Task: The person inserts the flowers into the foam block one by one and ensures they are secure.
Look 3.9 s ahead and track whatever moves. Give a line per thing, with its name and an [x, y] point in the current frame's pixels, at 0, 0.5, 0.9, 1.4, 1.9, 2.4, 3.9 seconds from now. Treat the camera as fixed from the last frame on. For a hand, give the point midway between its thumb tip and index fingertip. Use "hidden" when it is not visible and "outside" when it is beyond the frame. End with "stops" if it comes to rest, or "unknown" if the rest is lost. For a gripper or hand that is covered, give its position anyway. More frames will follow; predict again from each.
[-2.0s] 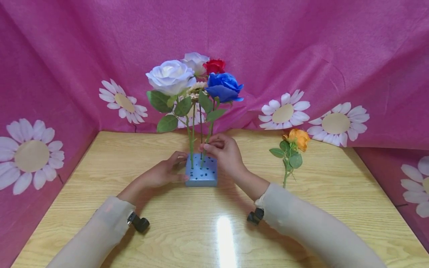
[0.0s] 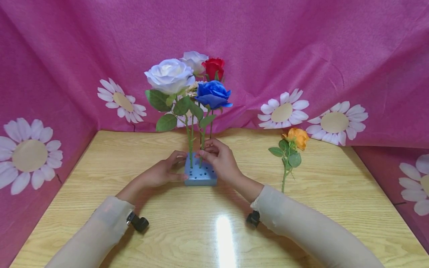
right hand: [203, 150] [207, 148] [217, 148] [234, 146] [253, 150] [271, 156] [287, 171]

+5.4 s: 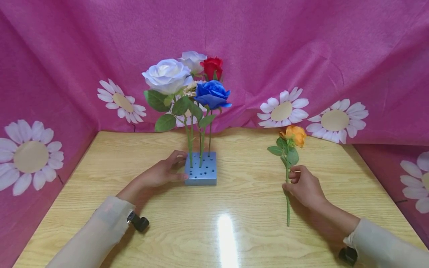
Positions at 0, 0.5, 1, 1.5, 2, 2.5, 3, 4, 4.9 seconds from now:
orange artificial rose: [288, 156] [283, 154] [278, 152] [274, 152] [268, 156] [261, 142] [256, 117] [240, 97] [232, 94]
right hand: [286, 176] [284, 171] [278, 172] [267, 184] [258, 194] [249, 193] [241, 174] [224, 154] [215, 150]

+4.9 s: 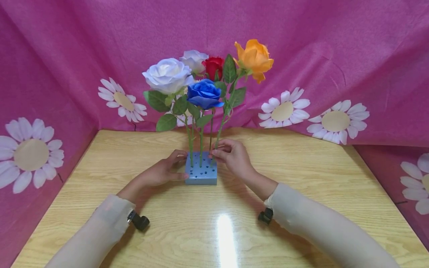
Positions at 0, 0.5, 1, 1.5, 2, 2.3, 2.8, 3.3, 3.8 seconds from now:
orange artificial rose: [233, 94] [231, 94] [226, 99] [223, 106] stops
right hand: [215, 149] [214, 151] [215, 156] [213, 162] [213, 163] [213, 163] [214, 161] [214, 161] [217, 160]

